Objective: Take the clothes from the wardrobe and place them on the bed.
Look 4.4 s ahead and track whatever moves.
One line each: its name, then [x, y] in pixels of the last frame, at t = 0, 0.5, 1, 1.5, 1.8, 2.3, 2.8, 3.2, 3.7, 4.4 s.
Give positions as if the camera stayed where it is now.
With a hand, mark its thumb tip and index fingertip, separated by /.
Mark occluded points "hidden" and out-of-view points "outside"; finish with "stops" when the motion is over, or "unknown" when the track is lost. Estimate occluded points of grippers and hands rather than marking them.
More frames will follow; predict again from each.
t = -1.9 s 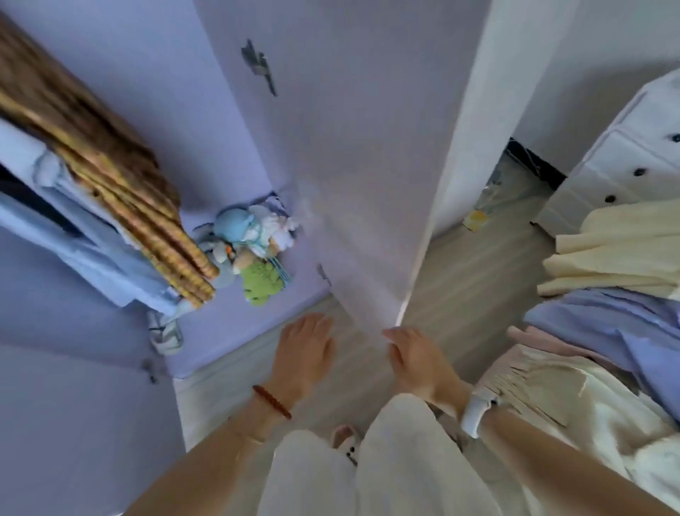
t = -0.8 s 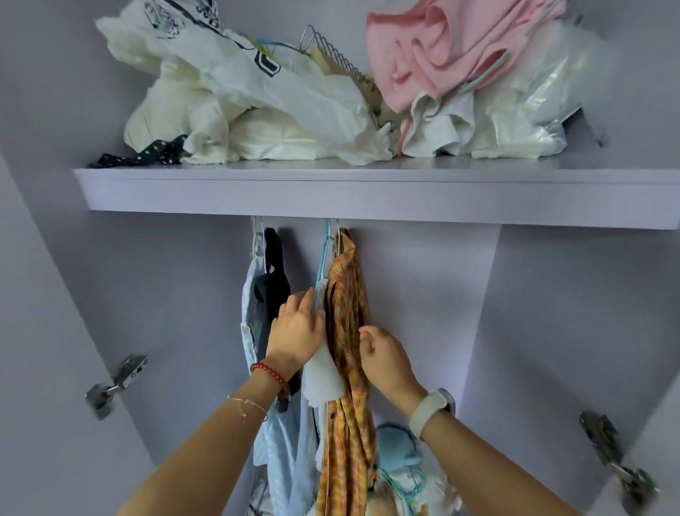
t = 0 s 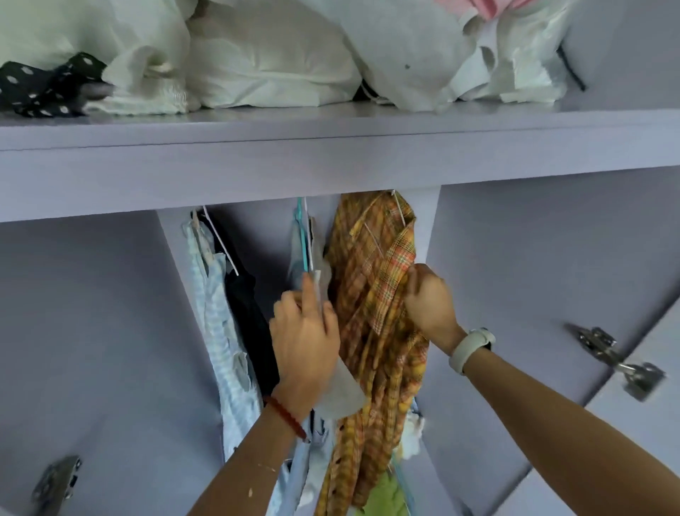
orange plaid shirt on hanger: [374, 335] [480, 484] outside hidden hidden hidden hidden hidden hidden hidden
left hand: [326, 305]/[307, 276] [515, 368]/[510, 335] outside unknown
right hand: [412, 266]/[408, 282] [666, 502]/[653, 505] outside unknown

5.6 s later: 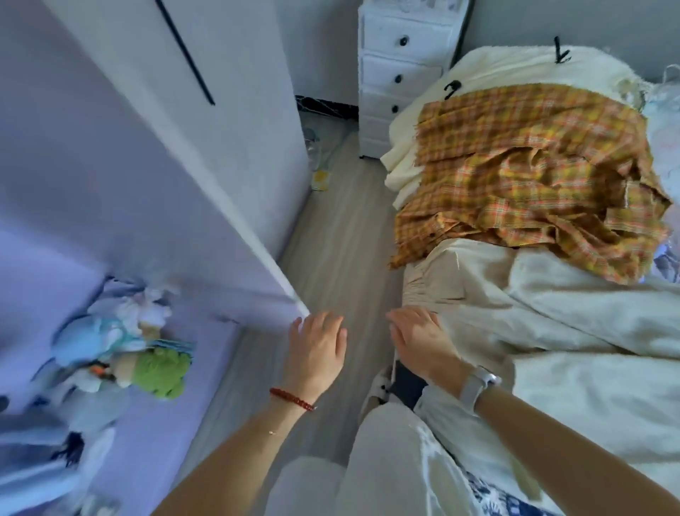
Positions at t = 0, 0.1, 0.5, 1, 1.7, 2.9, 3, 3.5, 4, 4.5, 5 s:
grey printed T-shirt on hanger: hidden hidden outside outside outside [183, 446] [212, 467] outside outside outside outside
left hand: [342, 329]/[341, 316] [270, 365]/[271, 353] outside outside outside [170, 370]/[161, 383] [211, 376]/[206, 381] [397, 500]/[423, 482] outside outside outside
right hand: [392, 320]/[385, 310] [330, 347]/[323, 335] outside outside outside [254, 434]/[272, 417] [280, 457]/[297, 423] outside outside outside outside

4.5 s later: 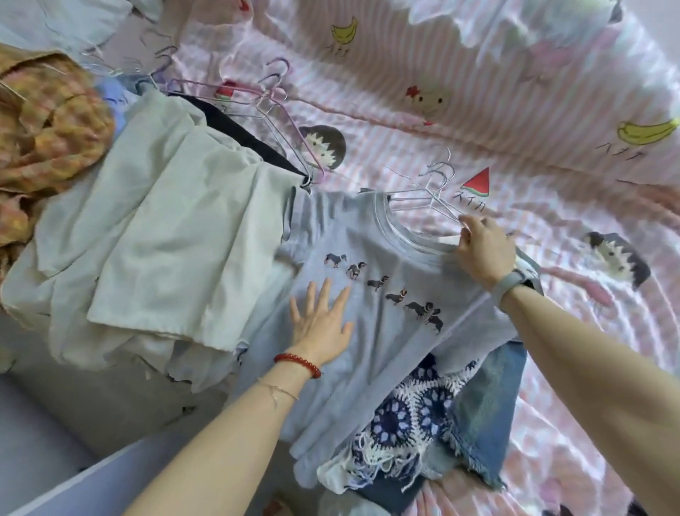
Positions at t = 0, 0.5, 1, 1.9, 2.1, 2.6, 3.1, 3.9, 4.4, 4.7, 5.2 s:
grey printed T-shirt on hanger: [377, 314] [330, 269] stops
left hand: [348, 318]/[345, 283] [286, 304]/[285, 272] outside unknown
right hand: [465, 231]/[463, 217] [367, 248]/[368, 220] outside unknown

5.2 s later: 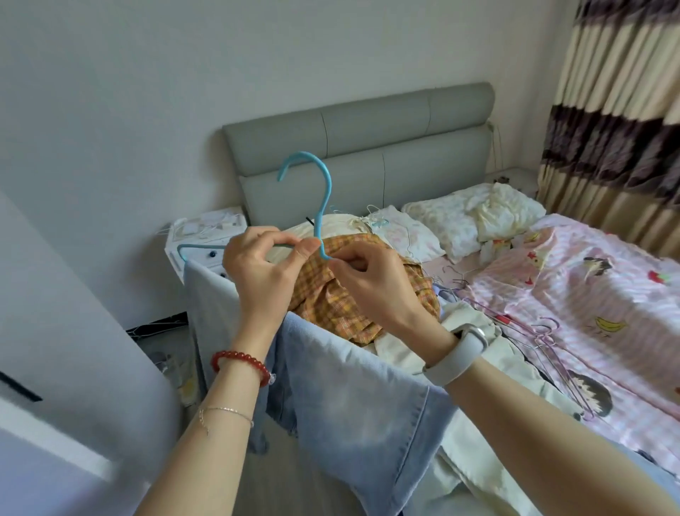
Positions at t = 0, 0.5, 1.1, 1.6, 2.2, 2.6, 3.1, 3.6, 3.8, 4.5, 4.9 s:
blue jeans on turquoise hanger: [329, 394] [466, 345] [448, 380] [432, 392] [425, 376] stops
left hand: [317, 233]/[303, 239] [535, 182]/[514, 188] [495, 362]/[485, 337] [495, 379]/[485, 353] [419, 384]/[408, 362] outside unknown
right hand: [329, 259]/[326, 264] [531, 208]/[524, 211] [568, 311]/[562, 319] [544, 331]/[544, 334] [462, 368]/[458, 355] outside unknown

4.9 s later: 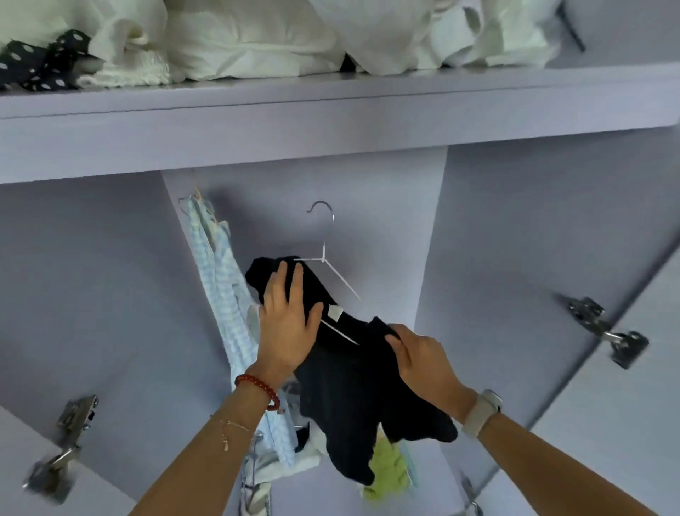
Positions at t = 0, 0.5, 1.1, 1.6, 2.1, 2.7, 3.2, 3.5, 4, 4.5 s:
black collared top on hanger: [351, 378] outside hidden hidden hidden hidden hidden hidden hidden hidden
light blue checked dress on hanger: [234, 309] [234, 309] [234, 309] [234, 309] [234, 309] [234, 309] [234, 309] [234, 309] [268, 341] [291, 358]
left hand: [316, 300]/[296, 265] outside unknown
right hand: [386, 333]/[381, 322] outside unknown

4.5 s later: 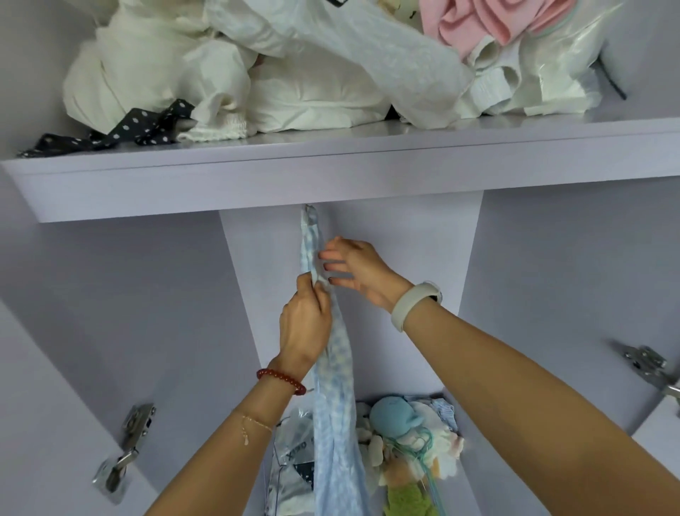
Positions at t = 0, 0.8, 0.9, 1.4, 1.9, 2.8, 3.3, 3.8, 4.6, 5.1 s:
light blue checked dress on hanger: [335, 383] [468, 490] outside outside hidden hidden hidden hidden hidden hidden
left hand: [313, 281]/[312, 280] [417, 359]/[411, 335] [488, 409]/[471, 409] unknown
right hand: [331, 237]/[321, 248] [536, 405]/[517, 405] [634, 489]/[609, 479] unknown

